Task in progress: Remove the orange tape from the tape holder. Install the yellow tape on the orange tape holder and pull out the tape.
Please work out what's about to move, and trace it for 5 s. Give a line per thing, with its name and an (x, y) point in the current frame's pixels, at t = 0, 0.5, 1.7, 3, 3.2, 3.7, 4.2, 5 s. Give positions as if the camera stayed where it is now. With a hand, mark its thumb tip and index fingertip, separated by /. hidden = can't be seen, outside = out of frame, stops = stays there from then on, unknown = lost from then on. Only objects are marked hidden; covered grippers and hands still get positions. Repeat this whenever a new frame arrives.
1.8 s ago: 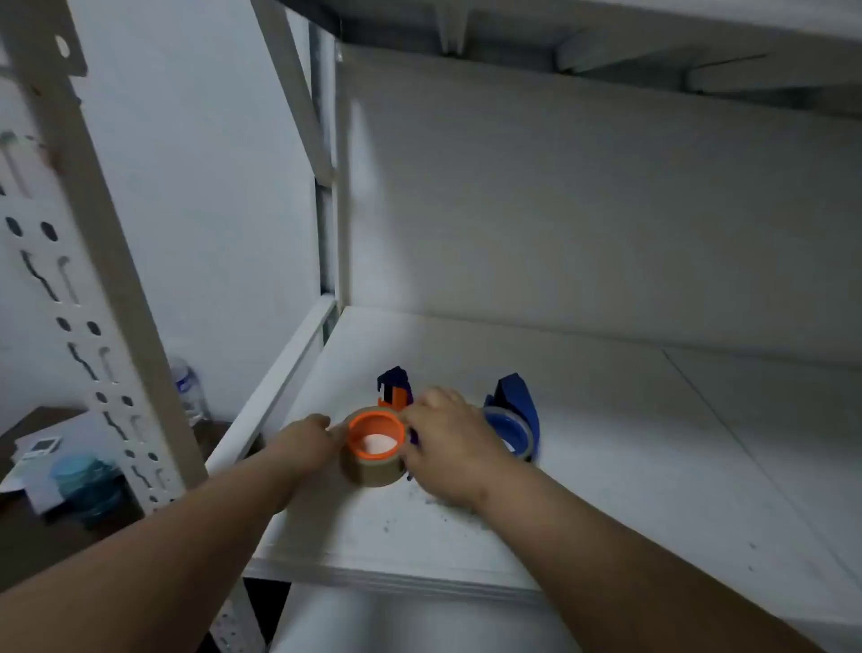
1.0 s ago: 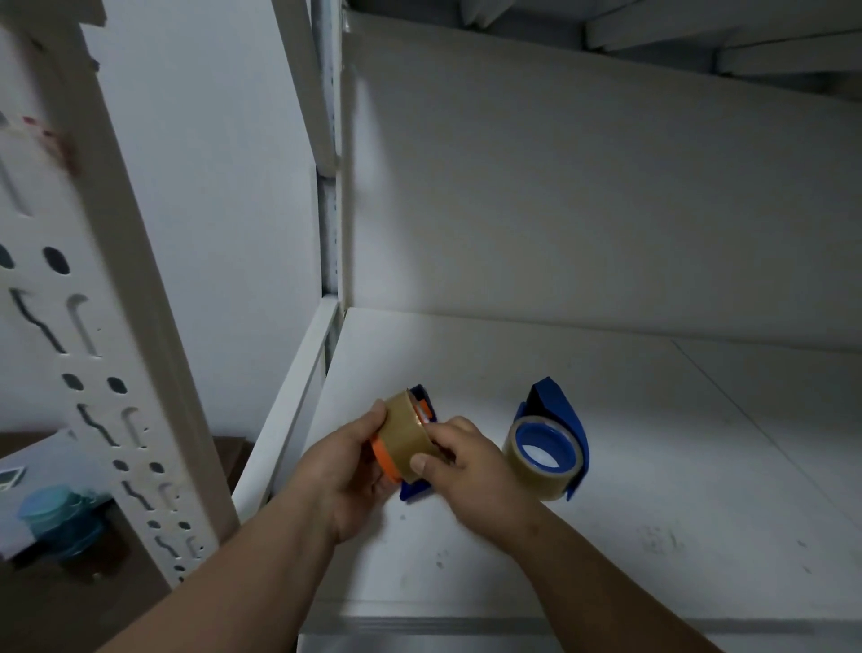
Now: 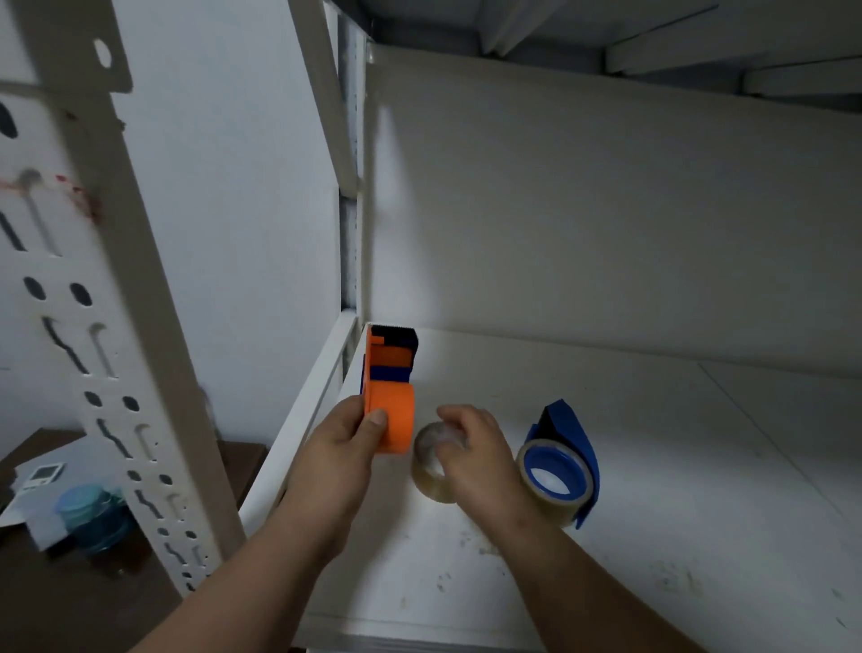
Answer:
orange and navy tape dispenser: (389, 390) (555, 396) outside outside outside (828, 456) (686, 415) (570, 382)
yellow tape roll: hidden outside outside outside outside outside (785, 427) (661, 437)
left hand: (378, 405)/(400, 409) (523, 424)/(560, 419) outside outside outside (860, 454)/(788, 441) (700, 432)/(677, 420) (572, 413)/(581, 406)
right hand: (442, 437)/(433, 403) (587, 389)/(537, 386) outside outside outside outside (825, 430)/(798, 430) (684, 456)/(668, 440)

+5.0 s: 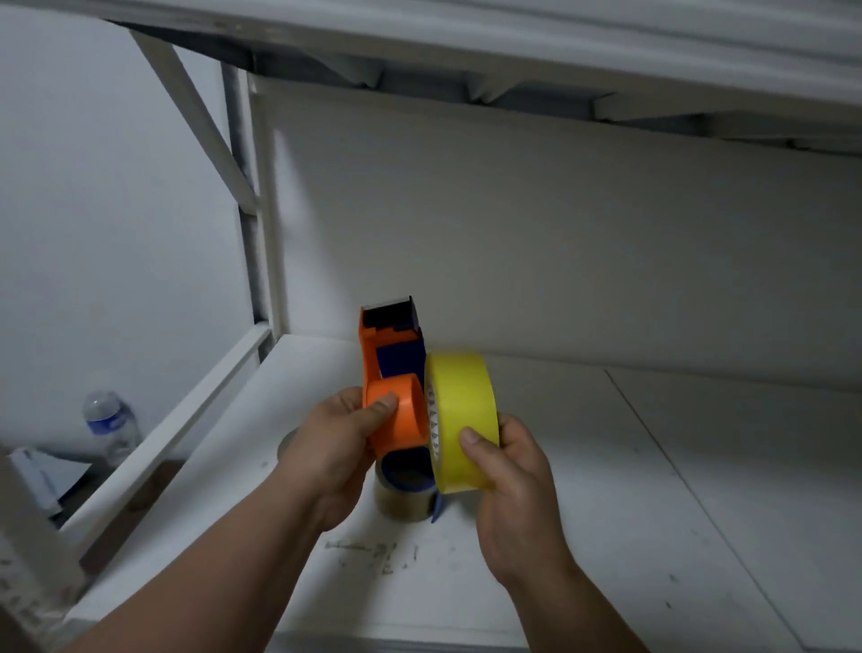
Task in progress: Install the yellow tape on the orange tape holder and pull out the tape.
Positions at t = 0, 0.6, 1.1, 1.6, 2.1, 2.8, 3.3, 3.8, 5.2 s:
orange and navy tape dispenser: (395, 374) (405, 357) (362, 341) (311, 353) (331, 364) (331, 352) (311, 364) (295, 417) (265, 424)
yellow tape roll: (461, 420) (437, 435) (352, 413) (262, 430) (288, 440) (280, 420) (251, 441) (216, 511) (210, 513)
left hand: (392, 402)/(408, 397) (388, 389)/(431, 405) (380, 412)/(395, 400) (283, 412)/(320, 406) (304, 434)/(335, 414) (303, 421)/(327, 407) (291, 433)/(310, 427) (278, 489)/(292, 494) (265, 460)/(283, 449)
right hand: (459, 433)/(456, 421) (425, 489)/(443, 456) (353, 478)/(380, 412) (335, 414)/(371, 391) (340, 400)/(348, 392) (343, 383)/(355, 373) (293, 397)/(302, 396) (288, 449)/(300, 453) (279, 421)/(281, 428)

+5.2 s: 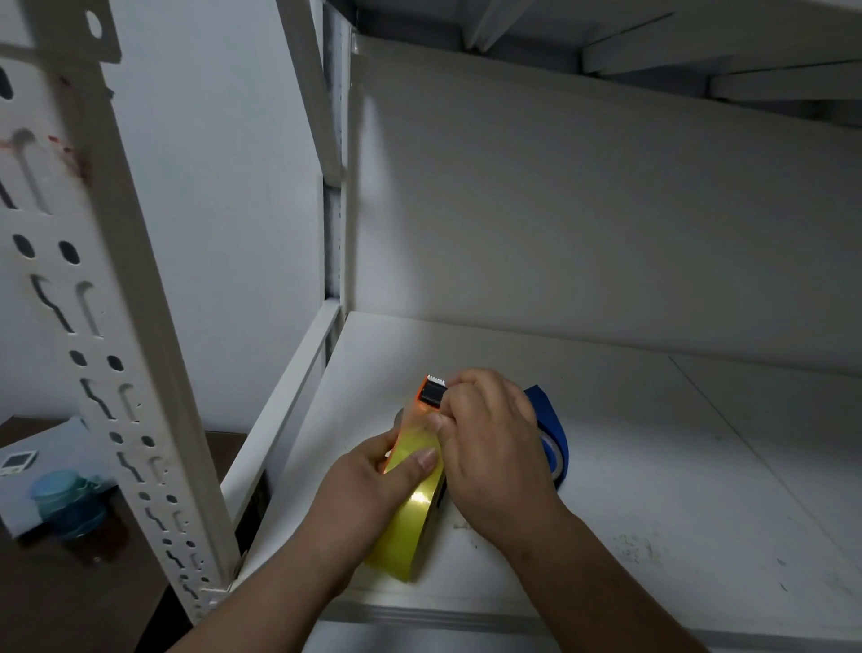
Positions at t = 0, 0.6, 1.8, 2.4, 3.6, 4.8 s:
orange and navy tape dispenser: (423, 411) (439, 439) (439, 425) (422, 425) (426, 423) (433, 429)
yellow tape roll: (407, 501) (416, 516) (413, 503) (417, 506) (408, 503) (405, 509)
left hand: (436, 448)/(436, 436) (437, 528)/(432, 454) (425, 494)/(416, 445) (420, 529)/(413, 437) (398, 503)/(406, 437) (416, 481)/(428, 428)
right hand: (443, 409)/(447, 417) (468, 369)/(475, 379) (472, 345)/(482, 357) (448, 338)/(459, 349) (461, 334)/(466, 344) (459, 349)/(466, 360)

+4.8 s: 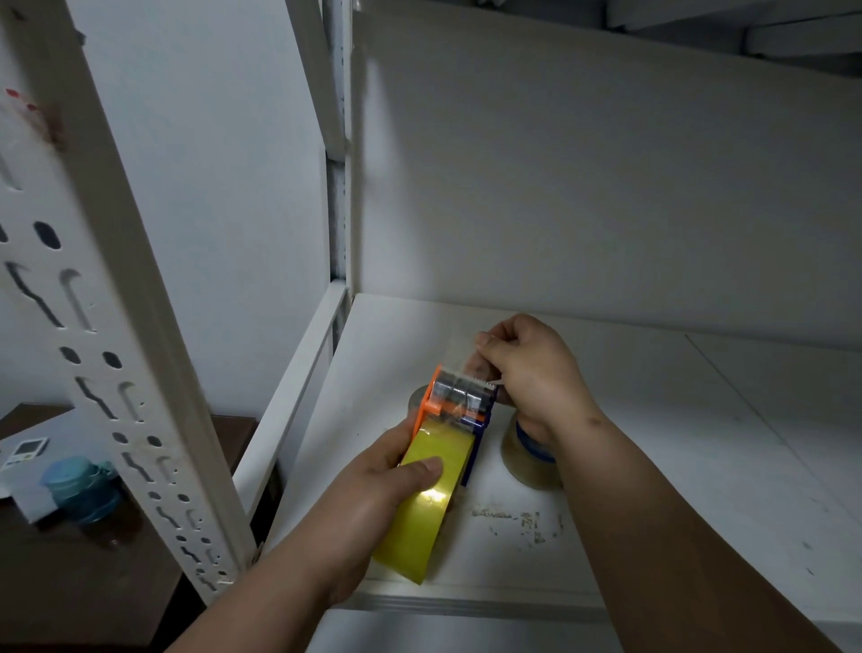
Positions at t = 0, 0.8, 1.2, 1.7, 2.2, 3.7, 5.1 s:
orange and navy tape dispenser: (453, 417) (451, 415) (432, 405) (432, 399) (442, 405) (450, 420) (441, 418)
yellow tape roll: (426, 501) (427, 501) (434, 486) (432, 479) (422, 486) (423, 502) (423, 496)
left hand: (437, 472)/(447, 416) (447, 469)/(425, 370) (450, 422)/(440, 383) (454, 418)/(436, 374) (454, 467)/(452, 407) (454, 490)/(460, 421) (451, 471)/(457, 422)
right hand: (478, 332)/(486, 345) (470, 320)/(480, 334) (452, 332)/(468, 343) (456, 300)/(470, 314) (462, 284)/(474, 298) (467, 406)/(467, 398) (458, 371)/(433, 386)

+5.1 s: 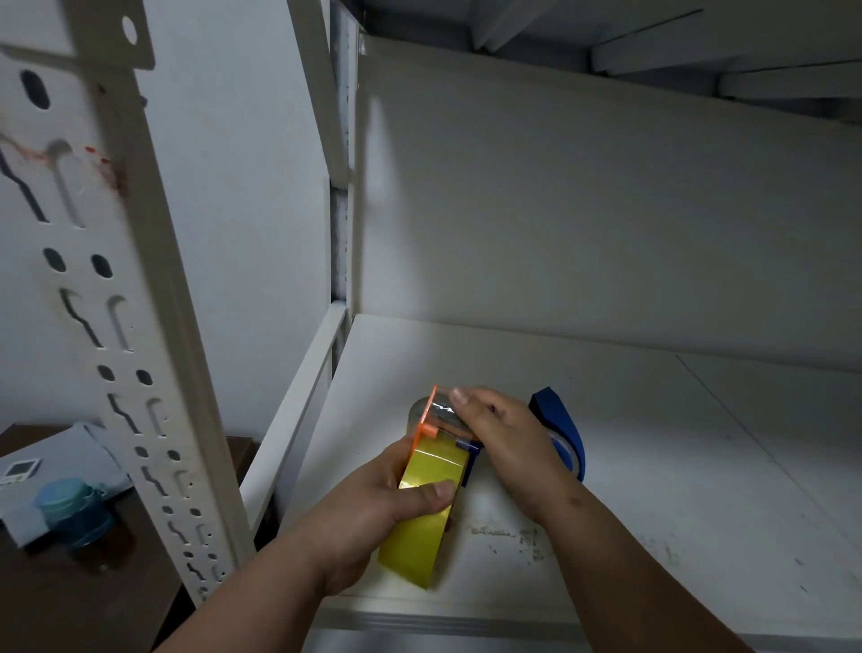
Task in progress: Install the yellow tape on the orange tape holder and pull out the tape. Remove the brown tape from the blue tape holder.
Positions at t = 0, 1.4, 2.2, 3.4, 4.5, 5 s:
orange and navy tape dispenser: (442, 435) (402, 467) (400, 448) (400, 394) (409, 426) (409, 426)
yellow tape roll: (424, 512) (398, 512) (401, 485) (396, 460) (413, 458) (413, 458)
blue tape dispenser: (559, 431) (559, 431) (559, 431) (558, 420) (738, 505) (707, 478)
brown tape roll: (562, 456) (562, 456) (562, 456) (537, 448) (591, 468) (589, 441)
left hand: (452, 487)/(457, 439) (388, 439)/(379, 449) (384, 474)/(359, 438) (449, 438)/(449, 411) (538, 454)/(552, 464) (489, 433)/(505, 438)
right hand: (458, 389)/(433, 403) (418, 481)/(429, 455) (425, 443)/(438, 411) (513, 473)/(525, 472) (564, 459)/(554, 462) (589, 456)/(576, 431)

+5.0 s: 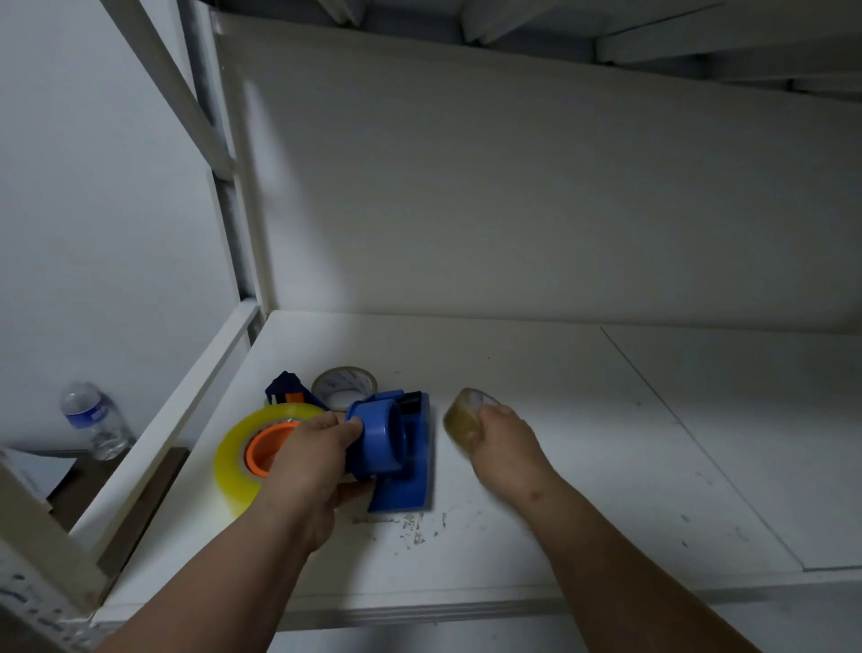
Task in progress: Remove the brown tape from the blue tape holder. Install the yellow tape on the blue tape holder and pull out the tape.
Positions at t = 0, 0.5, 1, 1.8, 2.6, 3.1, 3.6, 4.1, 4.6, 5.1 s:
blue tape dispenser: (393, 447) (385, 434) (396, 405) (779, 488) outside outside outside outside outside (822, 401)
yellow tape roll: hidden hidden hidden outside outside outside outside outside outside (786, 380)
left hand: (356, 421)/(369, 424) (337, 410)/(357, 408) (338, 397)/(356, 389) (784, 491)/(745, 485) outside outside outside outside (831, 371)/outside (836, 358)/(773, 365)
right hand: (478, 434)/(471, 410) (467, 441)/(450, 400) (442, 382)/(418, 389) (824, 470)/(767, 473) outside outside outside outside outside (816, 397)/(807, 385)

